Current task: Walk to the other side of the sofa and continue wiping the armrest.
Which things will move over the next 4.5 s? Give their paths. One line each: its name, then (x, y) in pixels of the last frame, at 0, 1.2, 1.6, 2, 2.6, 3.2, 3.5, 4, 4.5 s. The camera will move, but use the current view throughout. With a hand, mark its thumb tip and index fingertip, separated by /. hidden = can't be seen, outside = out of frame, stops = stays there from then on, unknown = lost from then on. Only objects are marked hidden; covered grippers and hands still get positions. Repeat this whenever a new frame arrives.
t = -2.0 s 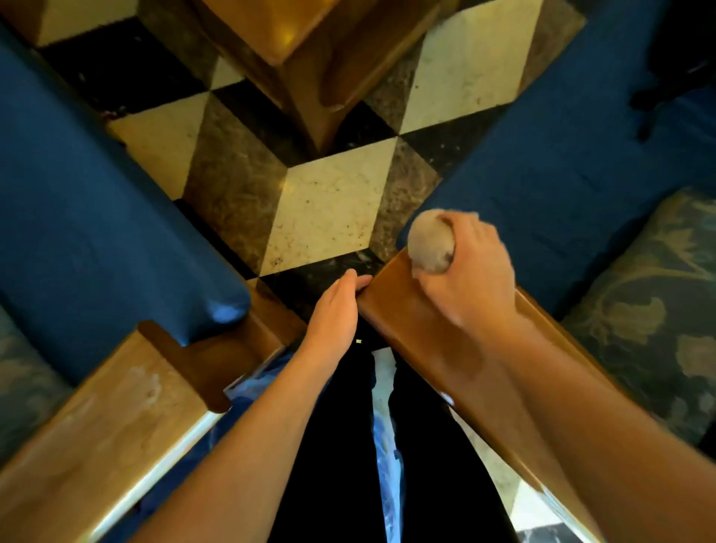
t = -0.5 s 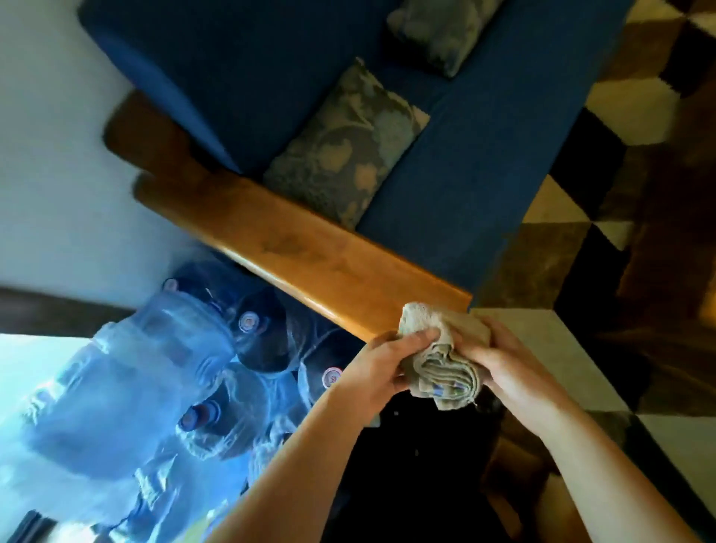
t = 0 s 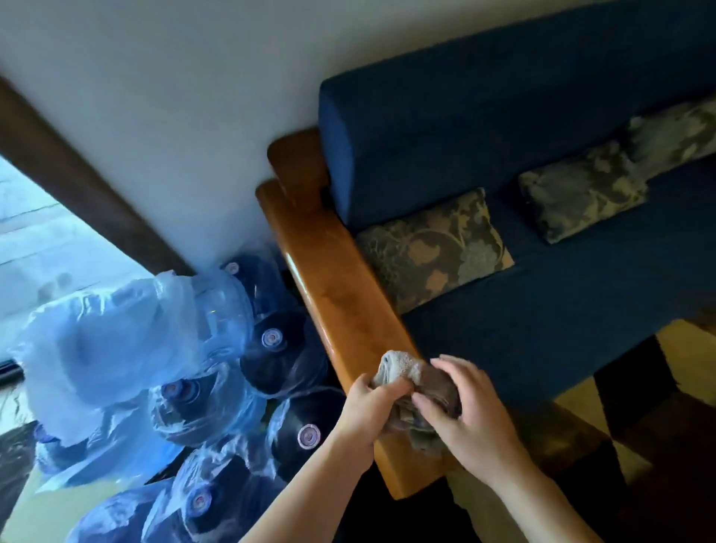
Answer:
folded beige cleaning cloth: (414, 394) (311, 219) (290, 224) (311, 265) (353, 344) (349, 334) (346, 294) (316, 230) (308, 215)
left hand: (415, 387)/(397, 381) (318, 275)/(302, 254) (296, 274)/(282, 262) (313, 301)/(301, 292) (319, 326)/(312, 300) (302, 286)/(299, 267) (297, 268)/(295, 261) (290, 265)/(295, 260) (292, 261)/(299, 259)
right hand: (409, 394)/(427, 354) (322, 232)/(316, 207) (306, 232)/(288, 205) (326, 273)/(307, 247) (365, 346)/(346, 327) (361, 337)/(336, 316) (350, 297)/(343, 291) (315, 226)/(314, 227) (297, 212)/(300, 210)

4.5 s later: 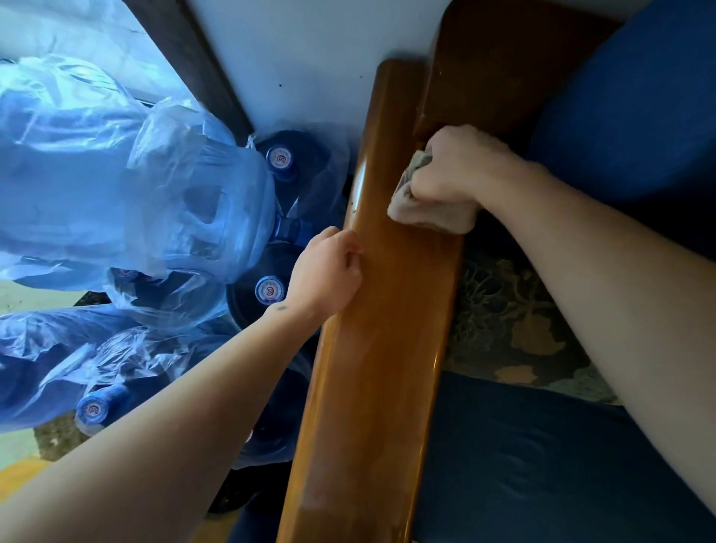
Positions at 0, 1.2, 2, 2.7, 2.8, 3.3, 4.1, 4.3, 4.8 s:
folded beige cleaning cloth: (427, 202) (383, 380) outside outside outside outside outside (356, 480) (335, 452)
left hand: (347, 251)/(361, 249) (303, 472)/(328, 419) outside outside outside outside/(276, 531) (273, 534)/(286, 516) (274, 514)/(277, 476) (264, 522)/(268, 487)
right hand: (413, 188)/(421, 179) (376, 403)/(402, 356) outside outside outside outside outside (348, 513)/(354, 443) (325, 472)/(344, 441)

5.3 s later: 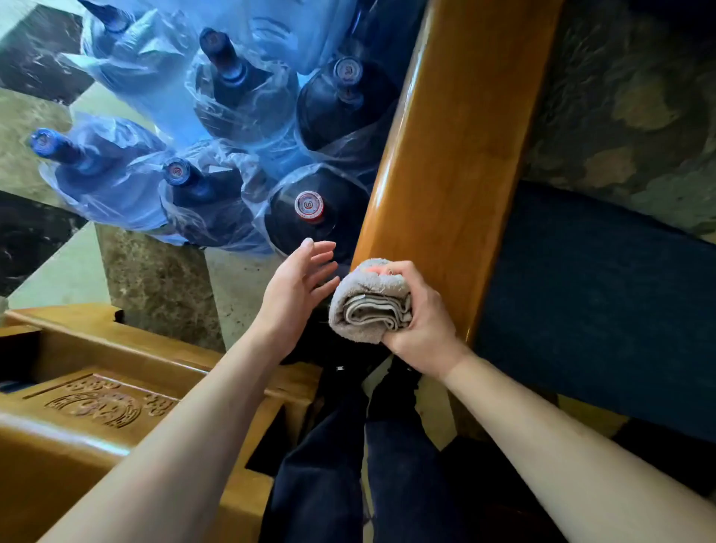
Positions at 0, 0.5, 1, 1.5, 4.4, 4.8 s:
folded beige cleaning cloth: (370, 301) (380, 397) (405, 346) (394, 324) hidden (445, 228)
left hand: (313, 245)/(335, 248) (324, 304)/(339, 279) (336, 301)/(349, 280) (338, 288)/(348, 274) unknown
right hand: (369, 328)/(374, 278) (395, 428)/(375, 373) (432, 339)/(395, 326) (426, 358)/(388, 303) unknown

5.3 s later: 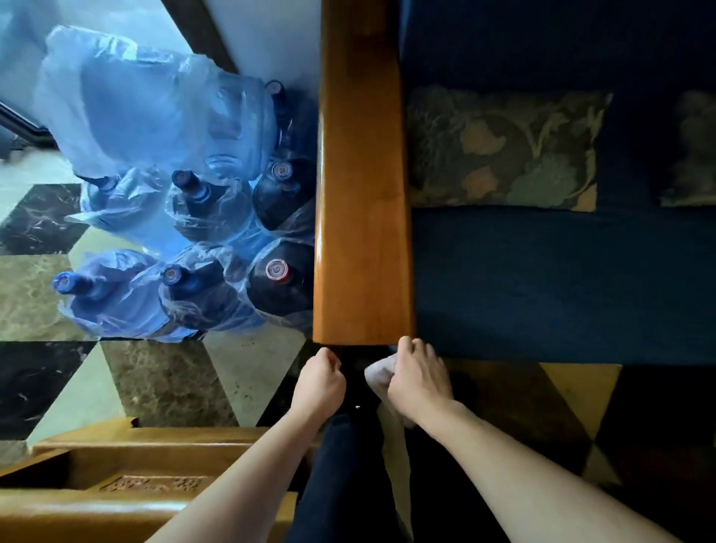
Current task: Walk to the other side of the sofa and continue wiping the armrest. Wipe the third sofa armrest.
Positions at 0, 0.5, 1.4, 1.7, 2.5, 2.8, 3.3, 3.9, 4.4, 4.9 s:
folded beige cleaning cloth: (384, 378) (671, 330) outside outside outside outside outside outside outside outside
left hand: (333, 368)/(338, 369) (701, 297)/(668, 328) outside outside outside outside outside outside outside outside
right hand: (398, 377)/(400, 349) (670, 328)/(636, 311) outside outside outside outside outside outside outside outside

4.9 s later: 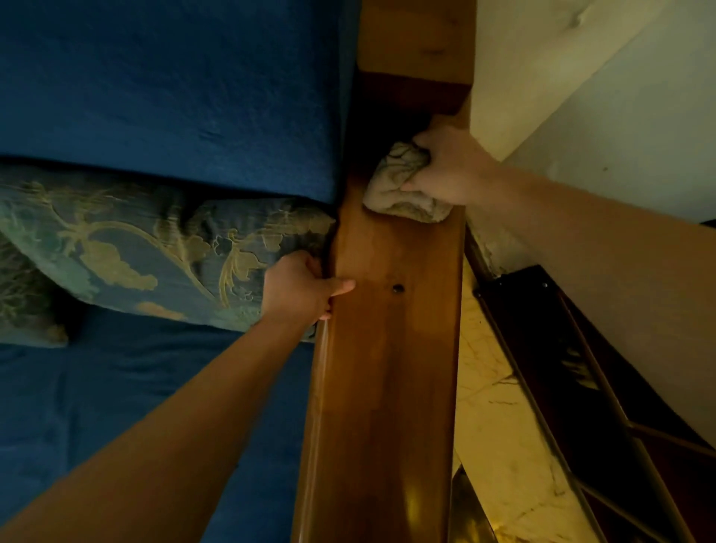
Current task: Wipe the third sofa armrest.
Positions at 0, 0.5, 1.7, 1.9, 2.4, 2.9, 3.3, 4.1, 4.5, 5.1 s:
folded beige cleaning cloth: (405, 186) (375, 356) (405, 168) (391, 172) (324, 479) (409, 313) (434, 178) outside outside outside
left hand: (353, 283)/(323, 280) (306, 348)/(324, 336) (322, 243)/(334, 239) (303, 233)/(325, 233) (300, 353)/(326, 369) (335, 326)/(342, 310) (300, 332)/(314, 316) outside outside outside
right hand: (397, 182)/(406, 147) (369, 365)/(367, 317) (397, 147)/(411, 129) (387, 154)/(398, 132) (325, 469)/(310, 432) (419, 310)/(405, 273) (523, 162)/(513, 148) outside/(358, 521) outside outside/(363, 542)

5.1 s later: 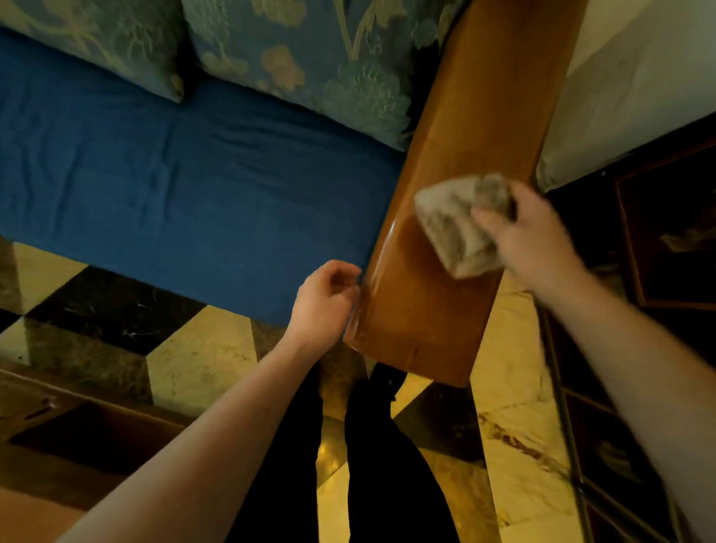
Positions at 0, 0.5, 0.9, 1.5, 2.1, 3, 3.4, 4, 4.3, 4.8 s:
folded beige cleaning cloth: (463, 224) (438, 76) (350, 289) (439, 339) (494, 309) (383, 117) (352, 331) (501, 153) (416, 383) (481, 153)
left hand: (356, 281)/(363, 271) (342, 253)/(342, 255) (303, 277)/(315, 281) (347, 275)/(358, 266) (438, 201)/(410, 168) (346, 193)/(339, 205) (293, 200)/(330, 218) (389, 239)/(402, 242) (375, 278)/(391, 278) (426, 258)/(422, 233)
right hand: (469, 207)/(469, 190) (424, 55)/(449, 32) (340, 271)/(352, 260) (453, 325)/(425, 325) (513, 295)/(473, 294) (395, 140)/(399, 95) (350, 344)/(354, 299) (475, 172)/(517, 144) (401, 398)/(427, 354) (466, 181)/(509, 138)

